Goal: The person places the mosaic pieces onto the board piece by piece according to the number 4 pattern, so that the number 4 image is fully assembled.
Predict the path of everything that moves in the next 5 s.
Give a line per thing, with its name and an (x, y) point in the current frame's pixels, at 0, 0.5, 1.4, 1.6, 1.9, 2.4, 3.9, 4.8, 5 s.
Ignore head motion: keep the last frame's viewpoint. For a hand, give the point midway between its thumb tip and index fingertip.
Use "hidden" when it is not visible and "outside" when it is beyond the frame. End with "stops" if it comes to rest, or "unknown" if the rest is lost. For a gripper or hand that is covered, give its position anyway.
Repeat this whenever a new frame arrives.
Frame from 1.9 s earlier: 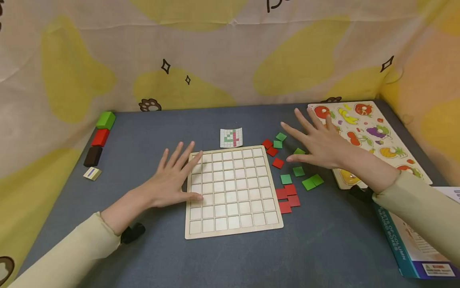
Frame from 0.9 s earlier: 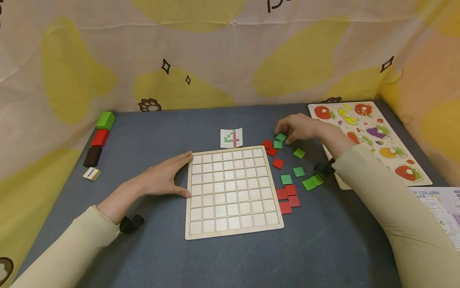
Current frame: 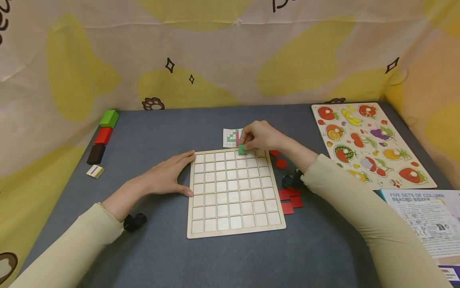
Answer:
green square tile: hidden hidden (281, 146) (282, 144) (259, 139) (230, 162) stops
lime green square tile: (303, 154) (303, 154) (303, 154) (303, 154) (303, 154) (303, 154) (300, 153) (221, 172) (220, 175)
right hand: (240, 147) (237, 154) (279, 146) (280, 143) (258, 138) (227, 161) (297, 154) (215, 170) (215, 174)

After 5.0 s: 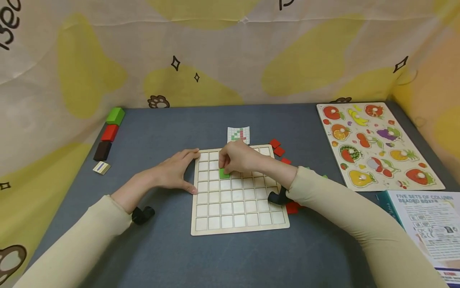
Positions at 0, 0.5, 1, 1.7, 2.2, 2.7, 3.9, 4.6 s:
lime green square tile: (324, 181) (324, 181) (324, 181) (325, 181) (268, 164) (214, 183) stops
green square tile: (306, 172) (306, 172) (306, 172) (306, 172) (306, 172) (306, 172) (305, 171) (270, 161)
right hand: (220, 172) (226, 169) (295, 168) (323, 182) (266, 165) (212, 180) (298, 171) (268, 163)

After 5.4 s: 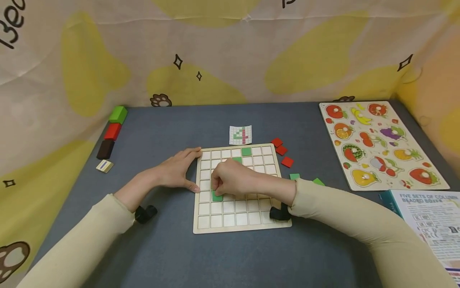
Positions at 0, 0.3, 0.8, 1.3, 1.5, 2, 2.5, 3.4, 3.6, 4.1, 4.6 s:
green square tile: (295, 176) (295, 176) (295, 177) (295, 179) (294, 180) (247, 181) (230, 188) (296, 172) stops
lime green square tile: (318, 182) (318, 182) (318, 182) (318, 182) (318, 182) (318, 182) (318, 182) (318, 182) (316, 185) (280, 178) (227, 191)
right hand: (213, 196) (211, 197) (243, 182) (293, 181) (293, 180) (245, 178) (228, 186) (298, 173) (311, 186) (279, 180) (224, 189)

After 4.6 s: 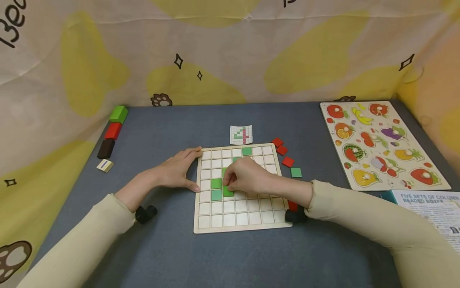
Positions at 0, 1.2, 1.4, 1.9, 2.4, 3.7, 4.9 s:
green square tile: (296, 172) (296, 172) (297, 173) (255, 181) (240, 193) stops
red square tile: (277, 142) (277, 142) (277, 142) (277, 142) (277, 142) (281, 143) (248, 160)
right hand: (224, 189) (294, 174) (297, 172) (253, 178) (238, 193) (279, 142) (249, 157)

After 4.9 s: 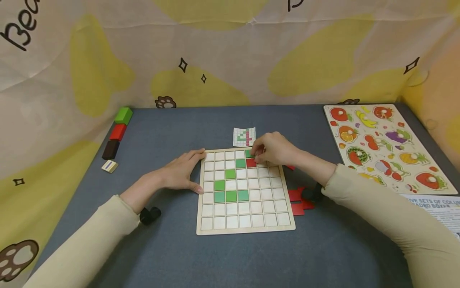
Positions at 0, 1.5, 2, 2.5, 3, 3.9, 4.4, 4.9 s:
red square tile: hidden (258, 161) (252, 172) stops
red square tile: (291, 167) (291, 167) (291, 166) (291, 165) (291, 164) (254, 182) stops
right hand: (252, 159) (258, 161) (250, 172) (261, 163) (288, 165) (253, 180) (252, 185) (288, 191)

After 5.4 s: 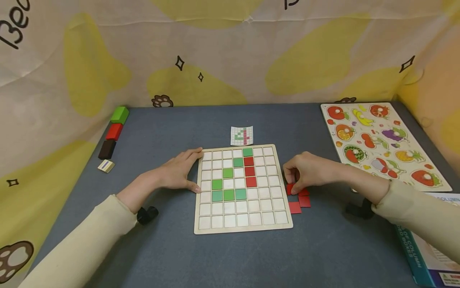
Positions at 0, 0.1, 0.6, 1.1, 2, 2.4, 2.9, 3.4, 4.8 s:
red square tile: (290, 189) (290, 183) (253, 189) (252, 193) stops
red square tile: (295, 207) (295, 207) (295, 207) (295, 207) (293, 207) (284, 197) (255, 203) stops
red square tile: (303, 193) (303, 193) (303, 193) hidden hidden hidden hidden hidden (274, 186)
right hand: (289, 189) (288, 183) (252, 187) (251, 194) (290, 209) (283, 199) (254, 202) (255, 205) (271, 188)

